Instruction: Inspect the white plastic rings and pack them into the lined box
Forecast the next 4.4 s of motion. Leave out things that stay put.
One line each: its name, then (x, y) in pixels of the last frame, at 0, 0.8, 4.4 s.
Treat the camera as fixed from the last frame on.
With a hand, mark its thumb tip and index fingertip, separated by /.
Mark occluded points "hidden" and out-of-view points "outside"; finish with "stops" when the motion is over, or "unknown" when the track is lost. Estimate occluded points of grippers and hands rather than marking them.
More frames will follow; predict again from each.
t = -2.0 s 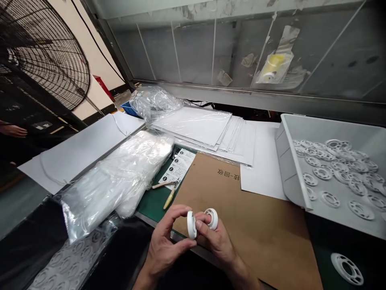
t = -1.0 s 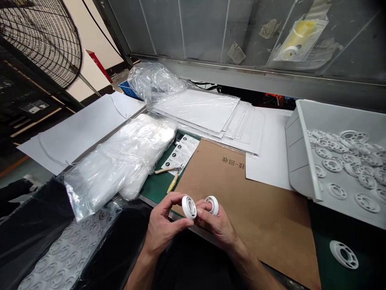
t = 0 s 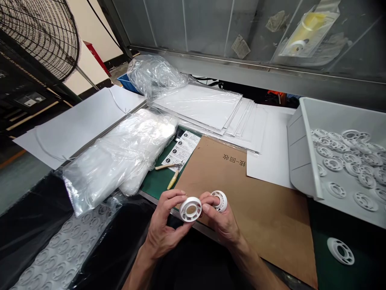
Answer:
white plastic ring: (219, 201) (220, 205) (201, 203)
left hand: (189, 217)/(187, 200) (188, 216)/(187, 200) (193, 212)/(198, 196)
right hand: (203, 207)/(199, 209) (201, 219)/(200, 216) (208, 207)/(202, 210)

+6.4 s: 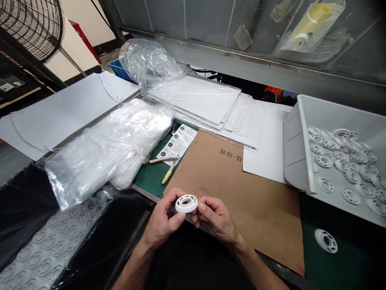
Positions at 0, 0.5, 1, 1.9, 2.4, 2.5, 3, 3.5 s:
white plastic ring: (186, 203) (191, 206) (189, 204) (185, 208) (185, 214) (186, 212) (186, 211) (189, 208)
left hand: (187, 211)/(189, 205) (191, 218)/(191, 196) (185, 209)/(187, 197) (186, 219)/(186, 200) (182, 202)/(185, 223) (179, 201)/(185, 223) (181, 203)/(182, 208) (169, 210)/(173, 219)
right hand: (199, 204)/(195, 217) (200, 211)/(199, 211) (200, 207)/(198, 205) (188, 211)/(186, 207) (185, 216)/(183, 213) (186, 216)/(184, 212) (189, 214)/(188, 209) (193, 208)/(192, 207)

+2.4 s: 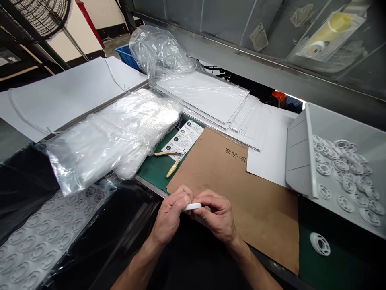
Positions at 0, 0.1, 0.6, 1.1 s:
left hand: (190, 196)/(191, 216) (187, 194)/(191, 216) (188, 197)/(187, 202) (177, 203)/(180, 211)
right hand: (193, 209)/(190, 206) (194, 209)/(192, 205) (198, 207)/(196, 203) (201, 202)/(199, 201)

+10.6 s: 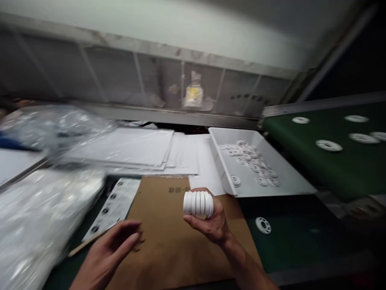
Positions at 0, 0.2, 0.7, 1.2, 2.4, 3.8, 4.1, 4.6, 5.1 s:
stack of white plastic rings: (198, 204) (173, 237) (174, 245) (176, 248) (177, 253) (176, 251) (181, 249) (180, 250) (181, 247)
left hand: (145, 228)/(142, 226) (154, 246)/(153, 245) (161, 260)/(158, 261) (166, 258)/(162, 266) (163, 252)/(162, 270) (183, 256)/(170, 228) (167, 250)/(177, 241) (170, 254)/(176, 258) (173, 267)/(179, 263)
right hand: (185, 220)/(192, 196) (157, 263)/(164, 227) (159, 273)/(165, 231) (163, 272)/(167, 237) (165, 276)/(168, 240) (162, 279)/(167, 236) (166, 270)/(172, 234) (168, 270)/(171, 237) (169, 268)/(173, 233)

